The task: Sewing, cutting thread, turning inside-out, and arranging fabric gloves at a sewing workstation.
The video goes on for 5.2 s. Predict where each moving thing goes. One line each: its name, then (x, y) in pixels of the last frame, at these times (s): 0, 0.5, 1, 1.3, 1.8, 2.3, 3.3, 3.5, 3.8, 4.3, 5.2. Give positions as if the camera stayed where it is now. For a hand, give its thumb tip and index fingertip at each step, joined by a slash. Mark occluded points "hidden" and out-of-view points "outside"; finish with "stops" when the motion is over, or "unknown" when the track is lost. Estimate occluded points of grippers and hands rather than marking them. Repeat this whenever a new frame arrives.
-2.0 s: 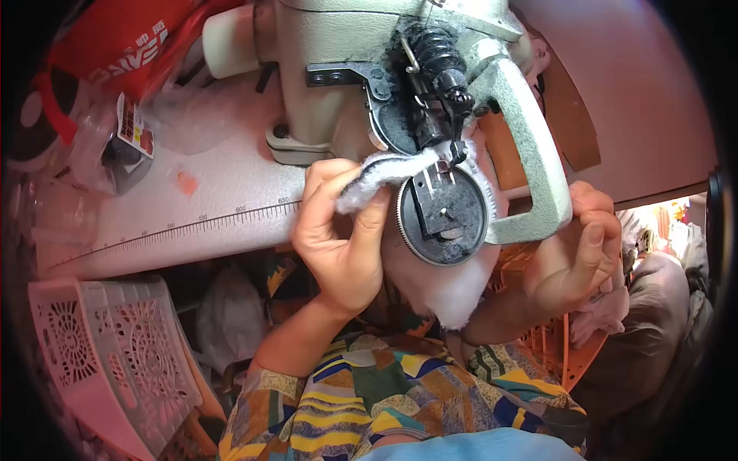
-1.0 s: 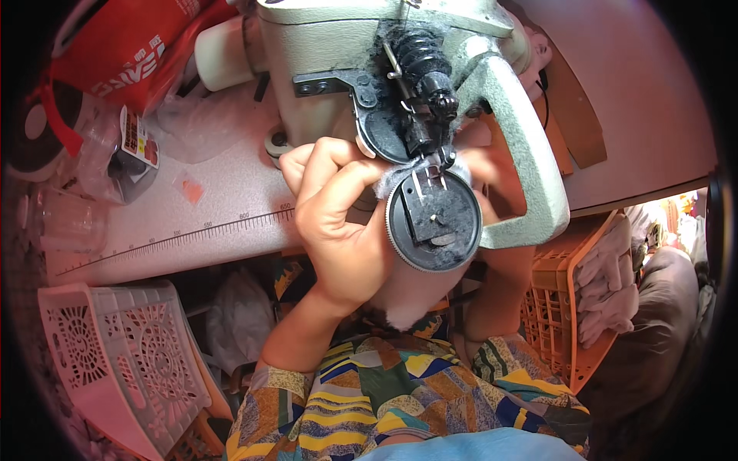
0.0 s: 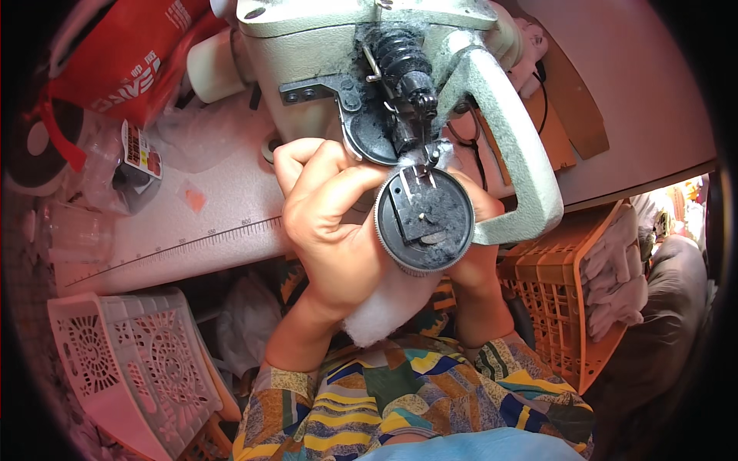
white fleece glove with black lining: (392, 297) (394, 303) (393, 281) (405, 292) (400, 283) (393, 257) (420, 270) (411, 268) (401, 257) (404, 285) (400, 276)
red-handled thread snips: hidden hidden hidden hidden (486, 244) (422, 298) (431, 306) (436, 311) (429, 312) (483, 290) (432, 297)
left hand: (407, 193)/(393, 176) (388, 247)/(372, 223) (378, 256)/(377, 241) (359, 259)/(359, 236) (338, 285)/(333, 263) (289, 270)/(302, 246) (364, 325)/(362, 282) (350, 305)/(345, 282) (342, 297)/(346, 277) (351, 278)/(358, 258) (353, 279)/(349, 248)
right hand: (412, 210)/(418, 191) (425, 238)/(416, 228) (466, 206)/(452, 207) (444, 214)/(443, 212) (495, 243)/(480, 240) (424, 307)/(414, 307) (423, 321)/(430, 302) (421, 327)/(435, 303) (428, 296)/(432, 286) (469, 311)/(458, 304) (413, 308)/(434, 293)

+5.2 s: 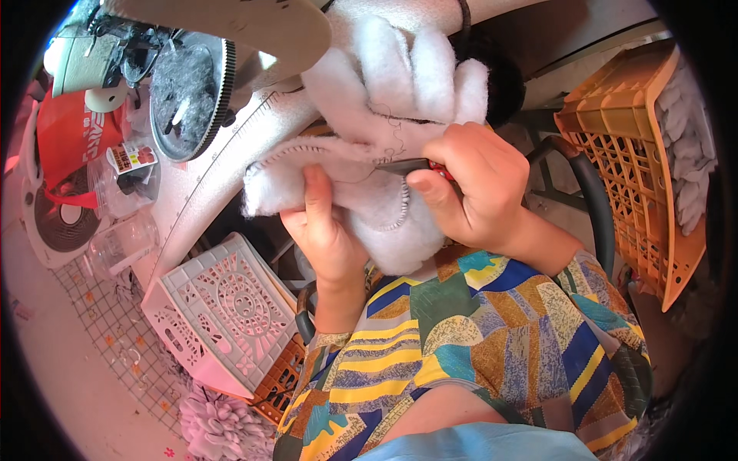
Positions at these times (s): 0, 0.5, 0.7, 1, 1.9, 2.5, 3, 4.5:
white fleece glove with black lining: (381, 150) (380, 150) (384, 154) (381, 153) (405, 141) (407, 158) (365, 209) (476, 151)
red-handled thread snips: (424, 168) (415, 162) (460, 151) (443, 171) (524, 92) hidden hidden hidden
left hand: (308, 172)/(304, 137) (312, 173)/(305, 135) (317, 169)/(314, 136) (337, 170)/(332, 141) (376, 161)/(370, 141) (356, 164)/(351, 146) (311, 198)/(309, 177) (494, 204)/(497, 190)
right hand: (394, 189)/(429, 161) (413, 181)/(433, 147) (416, 185)/(434, 130) (433, 147)/(418, 136) (516, 84)/(525, 84) (519, 53)/(520, 57) (520, 69)/(520, 72) (477, 133)/(487, 124)

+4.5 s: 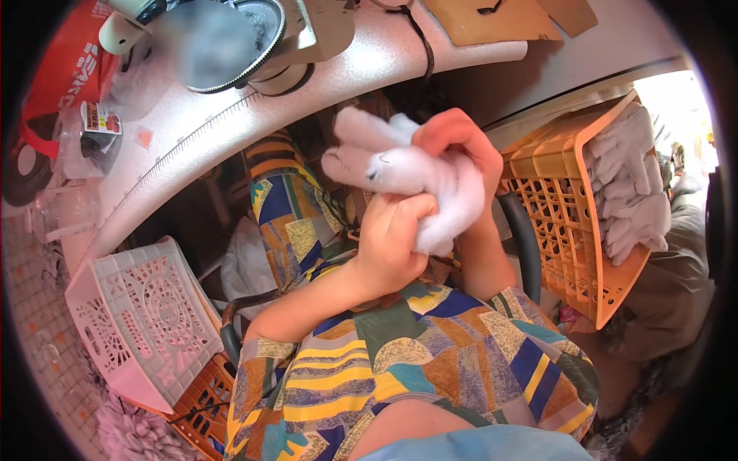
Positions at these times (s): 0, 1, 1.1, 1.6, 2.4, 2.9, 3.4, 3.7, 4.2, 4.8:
white fleece glove with black lining: (417, 173) (438, 185) (439, 186) (449, 191) (430, 183) (446, 116) (425, 139) (452, 152) (426, 144) (413, 186)
left hand: (428, 223)/(434, 206) (433, 157)/(432, 130) (430, 160)/(429, 129) (418, 166)/(423, 140) (390, 169)/(401, 142) (416, 172)/(421, 140) (408, 182)/(416, 156) (434, 207)/(432, 188) (413, 188)/(410, 166) (348, 153)/(410, 140)
right hand: (420, 158)/(431, 151) (462, 191)/(452, 88) (462, 186)/(447, 92) (491, 166)/(432, 103) (443, 195)/(425, 102) (407, 163)/(392, 125) (439, 139)/(454, 130) (477, 138)/(489, 110) (465, 136)/(477, 109) (472, 145)/(446, 122)

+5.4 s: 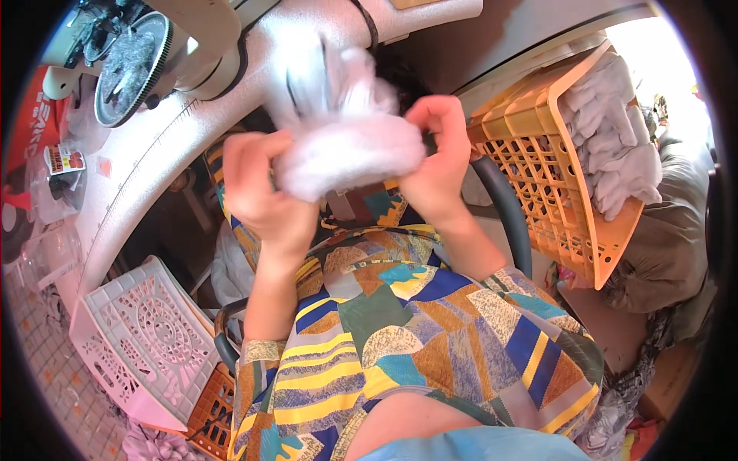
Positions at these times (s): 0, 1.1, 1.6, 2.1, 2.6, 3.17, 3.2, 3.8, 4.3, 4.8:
white fleece glove with black lining: (344, 133) (392, 183) (364, 178) (554, 155) (611, 140) (627, 145) stops
white fleece glove with black lining: hidden hidden hidden outside outside outside outside outside (379, 31) (413, 87)
left hand: (309, 150)/(291, 142) (375, 202)/(375, 177) (338, 190)/(339, 152) (442, 230)/(452, 171) (369, 177)/(373, 151) (388, 196)/(390, 171) (389, 200)/(391, 174) (365, 194)/(366, 170) (324, 105)/(320, 52) (415, 182)/(420, 158)
right hand: (380, 141)/(409, 107) (476, 204)/(487, 71) (578, 101)/(579, 76) (576, 143)/(572, 102) (634, 124)/(633, 115) outside outside unknown

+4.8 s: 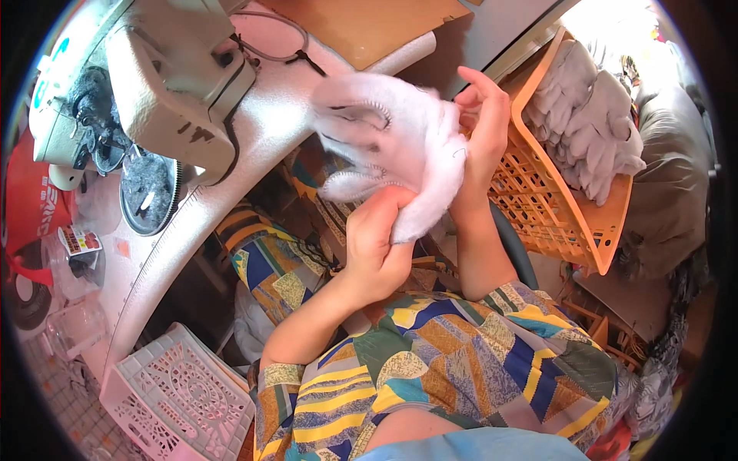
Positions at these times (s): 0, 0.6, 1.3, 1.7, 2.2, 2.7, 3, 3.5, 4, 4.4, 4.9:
white fleece glove with black lining: (398, 144) (374, 140) (374, 144) (391, 204) (373, 212) (352, 213) (338, 179) (353, 181) (384, 212) (380, 211) (371, 231)
left hand: (415, 226)/(416, 205) (382, 197)/(344, 174) (352, 170)/(314, 160) (354, 251)/(364, 203) (303, 198)/(343, 179) (343, 237)/(326, 199) (356, 211)/(344, 209) (368, 207)/(360, 190) (376, 219)/(361, 200) (368, 190)/(382, 166) (354, 248)/(362, 189)
right hand: (439, 107)/(451, 80) (400, 136)/(410, 104) (421, 135)/(434, 97) (403, 164)/(389, 135) (405, 155)/(378, 141) (422, 202)/(391, 150) (362, 203)/(360, 182) (367, 185)/(377, 171) (382, 196)/(365, 145) (420, 157)/(398, 130) (389, 160)/(352, 150)

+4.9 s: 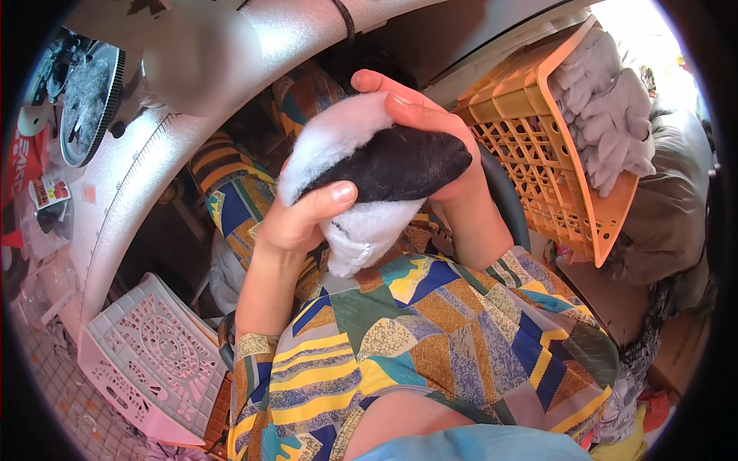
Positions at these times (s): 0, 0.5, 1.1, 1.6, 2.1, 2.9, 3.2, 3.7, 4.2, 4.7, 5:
white fleece glove with black lining: (369, 173) (355, 139) (334, 107) (360, 125) (350, 124) (343, 159) (372, 126) (361, 136) (357, 184) (353, 134) (367, 150)
left hand: (347, 191)/(362, 124) (335, 151)/(315, 119) (378, 144)/(378, 130) (382, 158)/(379, 134) (346, 148)/(345, 142) (313, 139)/(310, 118) (393, 182)/(386, 163) (373, 195)/(369, 162) (324, 164)/(327, 135) (359, 177)/(351, 155) (380, 191)/(373, 163)
right hand: (400, 93)/(356, 77) (389, 184)/(372, 79) (370, 139)/(373, 103) (364, 118)/(349, 68) (361, 134)/(377, 120) (388, 177)/(305, 75) (366, 94)/(378, 69) (344, 117)/(329, 70) (392, 208)/(315, 103) (359, 124)/(359, 89) (347, 140)/(334, 89)

